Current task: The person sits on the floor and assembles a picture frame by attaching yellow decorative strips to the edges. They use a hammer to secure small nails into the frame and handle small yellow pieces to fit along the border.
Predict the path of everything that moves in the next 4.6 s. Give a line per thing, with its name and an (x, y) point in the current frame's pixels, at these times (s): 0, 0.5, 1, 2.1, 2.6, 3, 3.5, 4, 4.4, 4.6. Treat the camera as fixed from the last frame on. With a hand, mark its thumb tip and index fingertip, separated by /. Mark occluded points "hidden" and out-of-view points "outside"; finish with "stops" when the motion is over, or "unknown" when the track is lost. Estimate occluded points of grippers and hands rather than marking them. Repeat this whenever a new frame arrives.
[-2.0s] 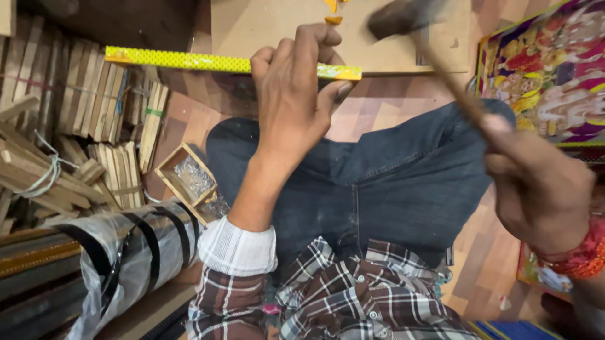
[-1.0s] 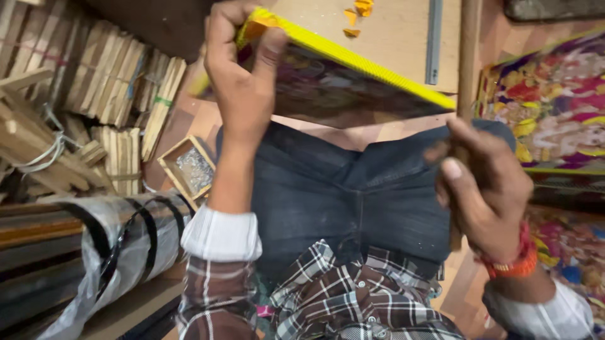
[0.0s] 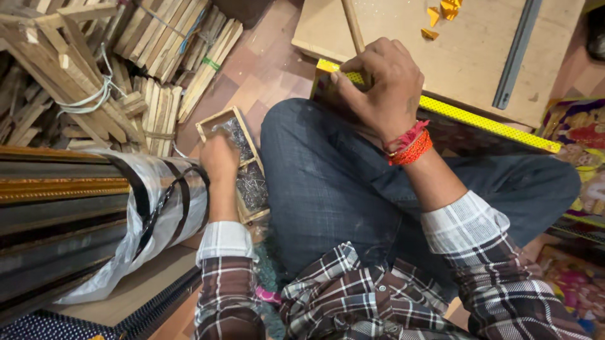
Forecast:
wooden-handled hammer: (356, 36) (364, 49) (357, 44) (404, 112) (397, 119) (393, 118) (411, 120) (406, 108) (399, 116) (408, 131)
left hand: (231, 131)/(229, 124) (232, 135)/(230, 131) (318, 77)/(317, 72) (326, 72)/(327, 67) (328, 72)/(321, 49) (335, 80)/(330, 67) stops
right hand: (337, 74)/(352, 72) (344, 79)/(353, 76) (340, 79)/(351, 79) (436, 172)/(429, 142) (433, 178)/(425, 144) (435, 179)/(425, 151) (450, 174)/(444, 145) (440, 180)/(425, 142) (443, 189)/(424, 148) (439, 191)/(433, 160)

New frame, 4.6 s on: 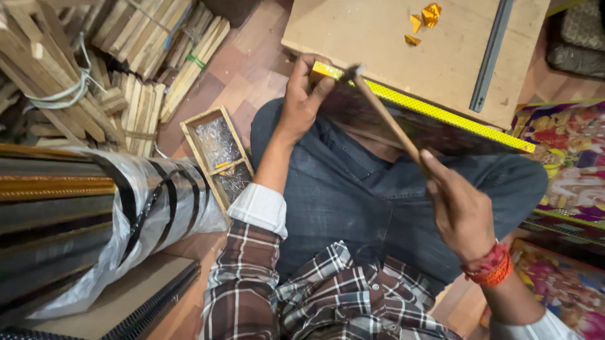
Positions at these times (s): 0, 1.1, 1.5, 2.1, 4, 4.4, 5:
wooden-handled hammer: (399, 130) (383, 237) stops
yellow-edged frame with red deity picture: (418, 121) (361, 71) (454, 193) outside (531, 288) stops
yellow-edged frame with blue deity picture: hidden outside outside hidden hidden hidden (400, 136)
small golden corner piece: (412, 41) (412, 41) (412, 41) (412, 41) hidden (427, 63) (484, 93)
left hand: (333, 80)/(326, 65) (229, 40)/(238, 4) (329, 80)/(323, 59) (331, 114)/(319, 103) unknown
right hand: (430, 188)/(425, 158) (502, 152)/(544, 131) unknown

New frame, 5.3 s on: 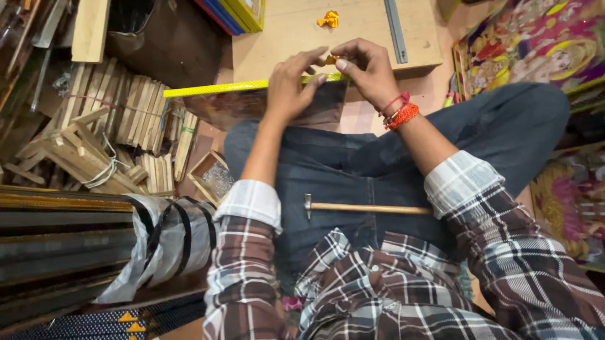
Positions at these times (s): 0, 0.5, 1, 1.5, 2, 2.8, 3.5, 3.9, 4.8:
yellow-edged frame with blue deity picture: (255, 102) (258, 101) (258, 96) (259, 96) (255, 90) (260, 96) (257, 94) (258, 96) (257, 92)
small golden corner piece: (332, 59) (327, 53) (328, 50) (327, 52) (344, 58) (343, 63) (342, 64) (343, 67) (348, 62)
left hand: (321, 78)/(325, 53) (324, 61)/(324, 46) (322, 59)/(326, 44) (318, 62)/(327, 45) (296, 65)/(298, 46) (226, 172)/(224, 169) (212, 159)/(211, 155) (271, 102)/(268, 89) (342, 68)/(342, 63)
right hand: (338, 61)/(336, 52) (331, 57)/(334, 50) (334, 55)/(337, 46) (332, 55)/(334, 47) (349, 65)/(351, 58) (348, 68)/(350, 61) (342, 71)/(344, 62) (342, 73)/(346, 66) (366, 166)/(355, 143)

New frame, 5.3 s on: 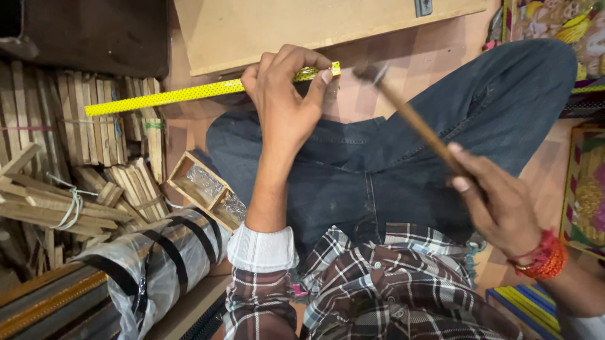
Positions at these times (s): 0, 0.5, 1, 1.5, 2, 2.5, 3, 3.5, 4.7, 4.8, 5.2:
wooden-handled hammer: (425, 132) (407, 118) (442, 98) (391, 113) (426, 112) (396, 113) (396, 114) (411, 123) (194, 40) (176, 37) (178, 18)
yellow-edged frame with blue deity picture: (216, 96) (214, 98) (215, 95) (214, 100) (214, 104) (213, 103) (211, 107) (212, 107) (360, 69) (349, 72) (335, 69)
left hand: (328, 73)/(324, 69) (329, 71)/(320, 65) (331, 74)/(309, 39) (326, 76)/(307, 39) (326, 77)/(307, 45) (327, 78)/(308, 48) (332, 80)/(316, 52) (344, 78)/(322, 61) (207, 58)/(209, 53) (208, 62)/(213, 58) (208, 166)/(206, 163)
right hand: (454, 180)/(452, 149) (446, 167)/(439, 138) (459, 156)/(461, 133) (451, 166)/(438, 140) (448, 162)/(440, 137) (434, 159)/(424, 133) (438, 163)/(429, 134) (441, 174)/(438, 144) (229, 92)/(230, 66) (217, 85)/(226, 68) (215, 68)/(226, 55)

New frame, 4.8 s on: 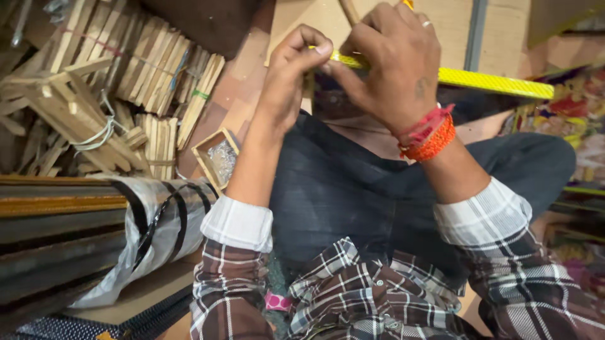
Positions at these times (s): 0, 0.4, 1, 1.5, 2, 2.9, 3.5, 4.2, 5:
wooden-handled hammer: (352, 14) (358, 5) (359, 15) (359, 23) (350, 34) (404, 119) (409, 103) (443, 90) (418, 107)
yellow-edged frame with blue deity picture: (440, 97) (440, 87) (376, 101) (437, 97) (437, 109) (424, 105) (428, 92) (423, 92) (420, 89)
left hand: (321, 53)/(323, 53) (234, 152)/(232, 149) (223, 156)/(222, 150) (258, 110)/(257, 98) (319, 71)/(316, 67) (324, 67)/(321, 59) (342, 64)/(334, 45) (342, 65)/(334, 46) (333, 58)/(323, 38)
right hand: (336, 68)/(356, 56) (340, 55)/(357, 48) (353, 58)/(363, 50) (343, 66)/(358, 58) (335, 78)/(349, 67) (461, 184)/(451, 149) (477, 171)/(465, 121) (487, 166)/(482, 133) (456, 173)/(453, 138)

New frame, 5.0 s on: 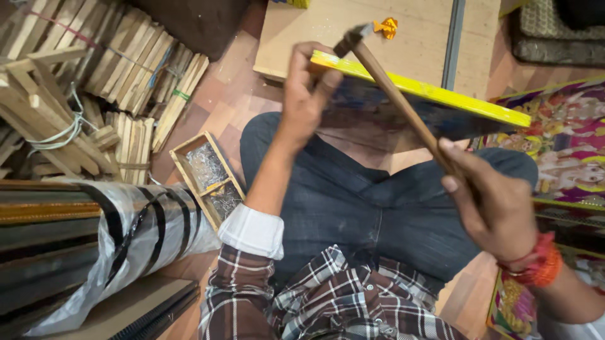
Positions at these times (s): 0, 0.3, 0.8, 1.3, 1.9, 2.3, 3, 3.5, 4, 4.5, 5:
wooden-handled hammer: (416, 123) (371, 230) (381, 233) stops
yellow-edged frame with blue deity picture: (416, 106) (312, 82) (316, 78) (321, 65) (309, 80) (307, 83) (304, 78) (308, 82) (319, 75) (319, 72) (320, 77)
small golden corner piece: hidden hidden hidden (418, 38) (410, 74) (407, 77) (407, 80) (437, 81) (427, 76) (426, 76) (425, 82)
left hand: (335, 70)/(324, 49) (216, 33)/(218, 23) (396, 119)/(394, 82) (409, 92)/(408, 62) (405, 79)/(411, 65) (403, 86)/(413, 64) (386, 87)/(410, 64) (382, 83)/(409, 53) (213, 115)/(200, 107) (217, 161)/(215, 156) (207, 163)/(205, 157)
right hand: (446, 186)/(446, 154) (412, 246)/(406, 228) (388, 45)/(383, 20) (423, 47)/(427, 14) (402, 95)/(420, 76) (411, 78)/(423, 69) (410, 85)/(422, 74) (436, 87)/(445, 80) (428, 84)/(436, 77) (430, 83)/(437, 81) (424, 87)/(433, 90)

